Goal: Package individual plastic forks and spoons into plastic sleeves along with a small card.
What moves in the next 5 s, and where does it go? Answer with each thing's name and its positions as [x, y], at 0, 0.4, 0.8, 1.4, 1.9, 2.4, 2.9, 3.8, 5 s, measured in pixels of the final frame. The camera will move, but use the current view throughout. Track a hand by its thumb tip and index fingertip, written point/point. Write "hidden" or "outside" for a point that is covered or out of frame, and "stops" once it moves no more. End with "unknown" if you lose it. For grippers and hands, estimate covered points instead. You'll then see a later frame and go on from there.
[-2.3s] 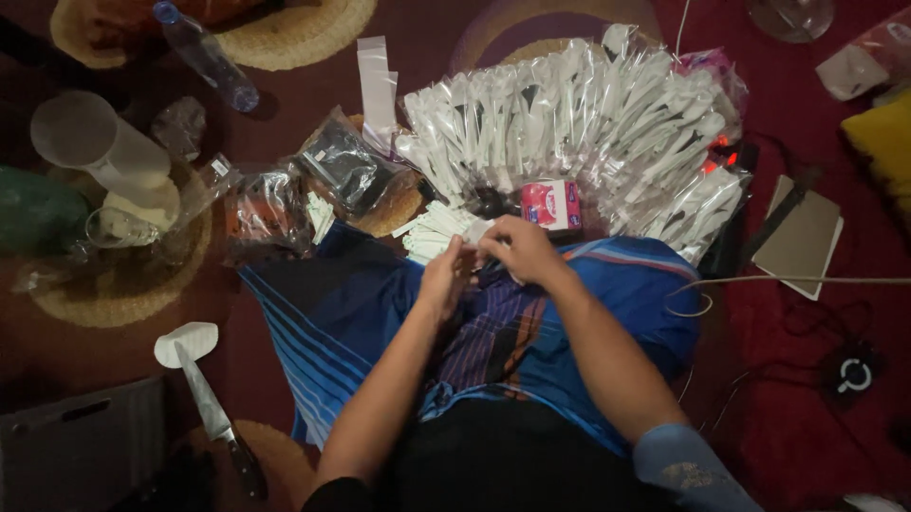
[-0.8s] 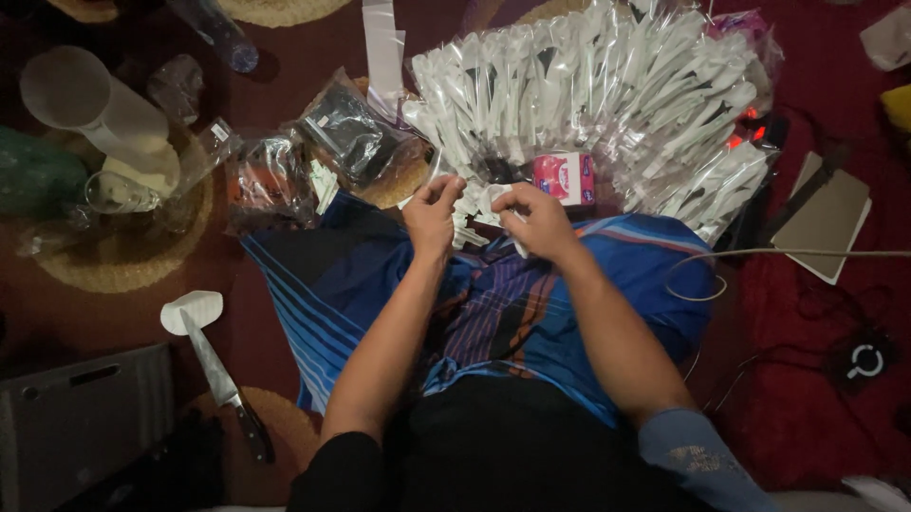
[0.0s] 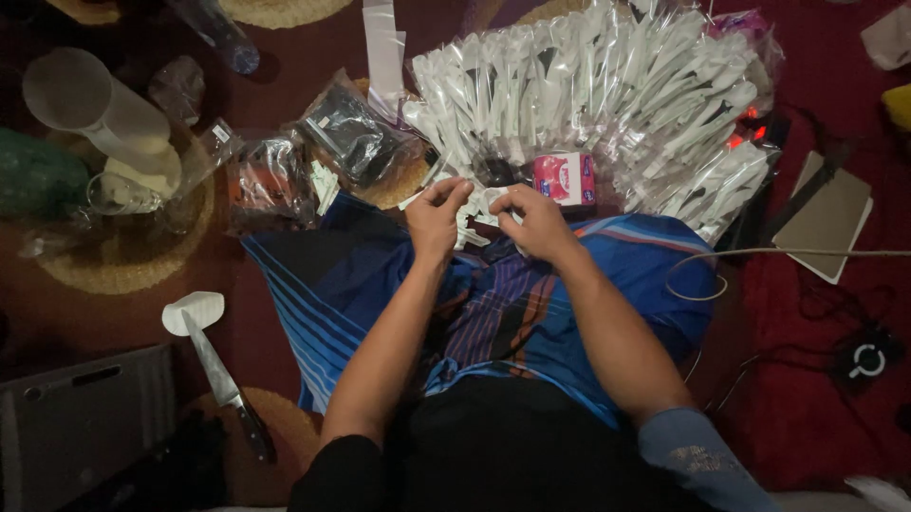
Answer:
clear plastic sleeve: [436, 174] [448, 183] [457, 192] [463, 195] [438, 188] [410, 179] [395, 181] [393, 198] [410, 201]
black fork wrapped in white napkin: [495, 208] [493, 208] [497, 214] [489, 213] [473, 203] [463, 192] [420, 191] [410, 206] [433, 214]
small white paper packet: hidden hidden hidden hidden hidden hidden hidden [490, 234] [469, 226]
left hand: [473, 184]/[462, 179] [480, 190]/[470, 182] [481, 197]/[470, 187] [485, 214]/[477, 194] [456, 200]/[442, 186] [458, 192]/[442, 177] [430, 194]/[415, 189] [421, 204]/[408, 204] [443, 214]/[430, 211]
right hand: [501, 217]/[495, 212] [497, 218]/[493, 212] [498, 214]/[511, 190] [488, 218]/[505, 180] [482, 231]/[488, 205] [485, 216]/[491, 202] [495, 212]/[498, 198] [500, 237]/[503, 223] [475, 234]/[475, 227]

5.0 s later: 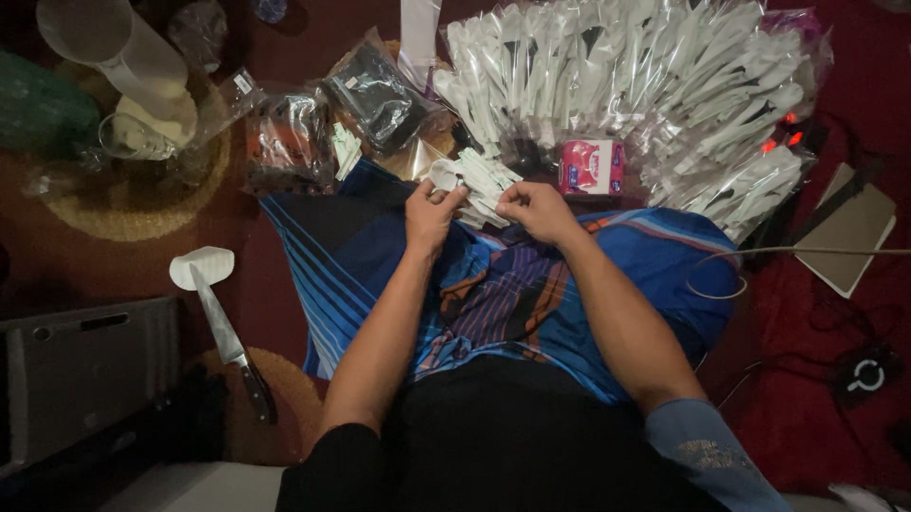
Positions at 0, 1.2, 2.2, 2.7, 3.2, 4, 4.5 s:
black fork wrapped in white napkin: [457, 186] [459, 180] [448, 172] [441, 172] [442, 169] [451, 174] [453, 175]
small white paper packet: [492, 203] [485, 199] [480, 191] stops
left hand: [468, 188]/[454, 183] [470, 195]/[458, 193] [477, 194]/[464, 197] [479, 201]/[464, 201] [484, 206]/[463, 209] [484, 209]/[469, 202] [489, 207]/[471, 201]
right hand: [497, 211]/[498, 204] [488, 209]/[498, 196] [491, 198]/[499, 187] [490, 201]/[498, 185] [490, 202]/[497, 184] [488, 203]/[490, 189] [483, 205]/[487, 189]

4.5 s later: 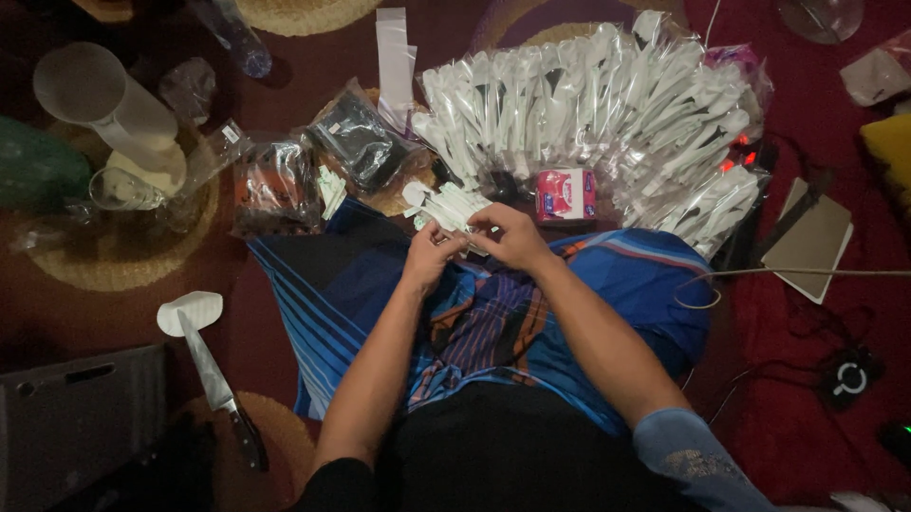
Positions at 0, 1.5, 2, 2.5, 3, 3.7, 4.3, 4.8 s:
clear plastic sleeve: [433, 208] [422, 202] [424, 204] [442, 202] [446, 206] [439, 149] hidden hidden
black fork wrapped in white napkin: [436, 210] [422, 202] [424, 204] [442, 202] [446, 206] [439, 149] hidden hidden
left hand: [472, 239]/[454, 234] [445, 217]/[433, 225] [447, 219]/[435, 223] [458, 229]/[444, 216] [465, 229]/[454, 226] [468, 182]/[449, 183] [451, 234]/[442, 223] [480, 319]/[477, 301]
right hand: [466, 237]/[469, 221] [475, 237]/[471, 221] [472, 231]/[472, 218] [470, 240]/[469, 225] [470, 245]/[471, 228] [472, 280]/[478, 262] [474, 282]/[482, 269] [482, 309]/[481, 300]

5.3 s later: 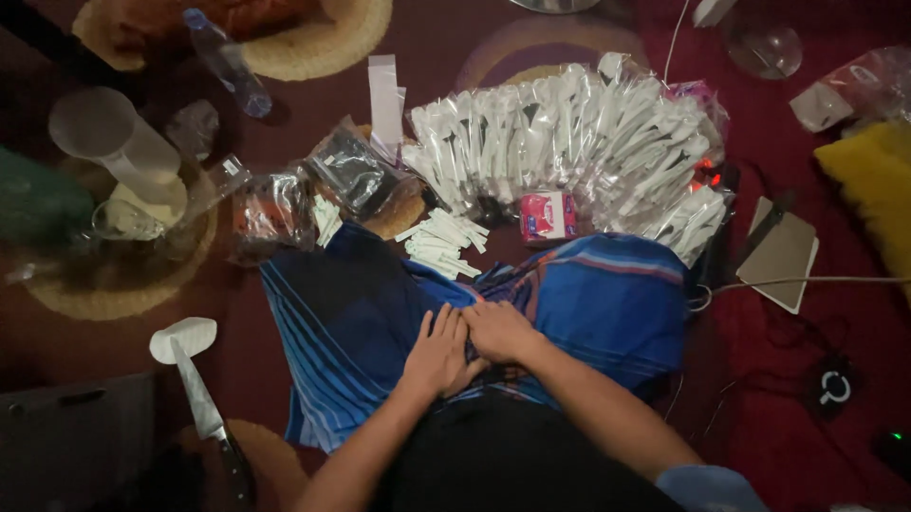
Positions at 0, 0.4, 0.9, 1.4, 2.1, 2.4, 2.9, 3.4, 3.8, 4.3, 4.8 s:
white paper napkin: hidden hidden hidden hidden hidden hidden [554, 218] [553, 208] [552, 204] [565, 200] [565, 196]
left hand: [490, 364]/[465, 317] [492, 346]/[468, 304] [496, 346]/[470, 304] [496, 344]/[471, 306] [496, 344]/[470, 305] [496, 343]/[471, 304] [447, 238]/[443, 238] [428, 241]/[423, 242] [428, 245]/[424, 244] [423, 211]/[420, 207] [423, 194]/[414, 192]
right hand: [471, 326]/[470, 323] [470, 311]/[470, 310] [471, 310]/[464, 292] [469, 315]/[465, 297] [469, 313]/[466, 299] [468, 310]/[462, 294] [561, 208]/[572, 197] [545, 227]/[562, 208] [555, 222]/[561, 204] [576, 201]/[585, 196] [579, 196]/[584, 195]

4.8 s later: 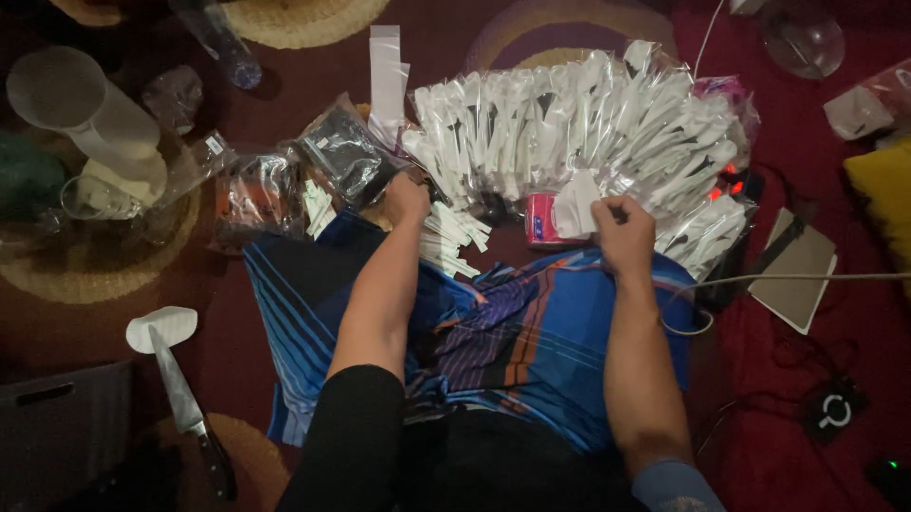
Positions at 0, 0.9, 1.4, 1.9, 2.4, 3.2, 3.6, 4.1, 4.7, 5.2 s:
white paper napkin: [578, 203] [613, 193] [519, 239] [494, 266] [498, 231] [509, 234] [509, 244] [511, 247] [515, 243] [512, 239]
black plastic fork: hidden [412, 195] [467, 260] [478, 269] [475, 254] [504, 242] [510, 242] [510, 241] [512, 249] [504, 247]
left hand: [425, 188]/[416, 185] [392, 188]/[394, 173] [469, 246]/[465, 235] [485, 261]/[484, 251] [477, 239]/[469, 226] [489, 253]/[490, 247] [486, 255]/[489, 249] [501, 277]/[494, 250] [499, 281]/[495, 260] [488, 274]/[487, 256]
right hand: [594, 206]/[599, 204] [639, 202]/[640, 202] [542, 224]/[533, 217] [501, 249]/[492, 249] [486, 274]/[484, 236] [502, 238]/[505, 230] [512, 235]/[510, 227] [513, 232]/[513, 221] [542, 204]/[536, 203] [536, 210]/[535, 207]

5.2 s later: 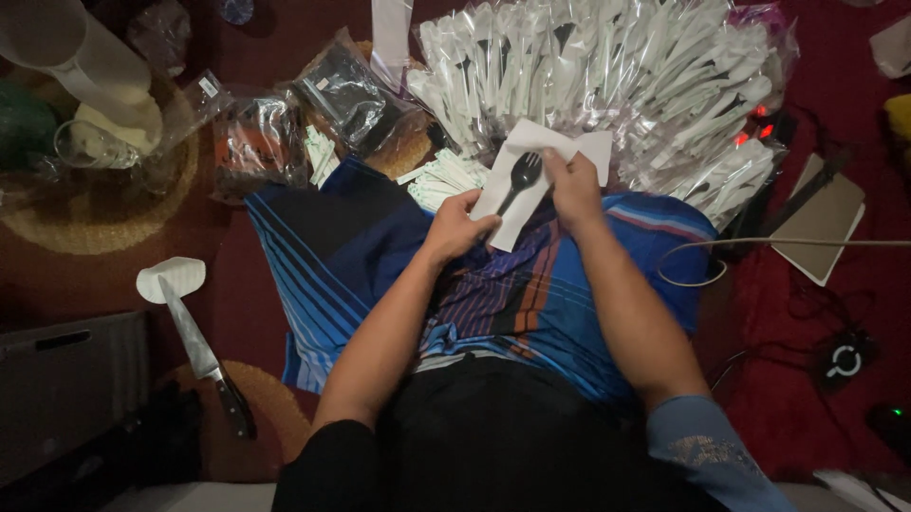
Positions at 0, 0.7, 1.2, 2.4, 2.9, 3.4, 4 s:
white paper napkin: [522, 182] [506, 178] [497, 184] [491, 198] [493, 192] [496, 202] [513, 187]
black plastic fork: [514, 191] [503, 189] [496, 207] [489, 222] [485, 221] [489, 222] [508, 203]
left hand: [497, 219]/[496, 201] [499, 208]/[494, 189] [489, 185]/[477, 167] [486, 191]/[480, 184] [480, 185]/[480, 183] [492, 194]/[491, 185] [492, 192]/[502, 182]
right hand: [549, 150]/[547, 147] [517, 171]/[513, 161] [501, 197]/[502, 184] [492, 211]/[494, 201] [519, 184]/[510, 161] [496, 202]/[497, 185] [515, 180]/[522, 161]

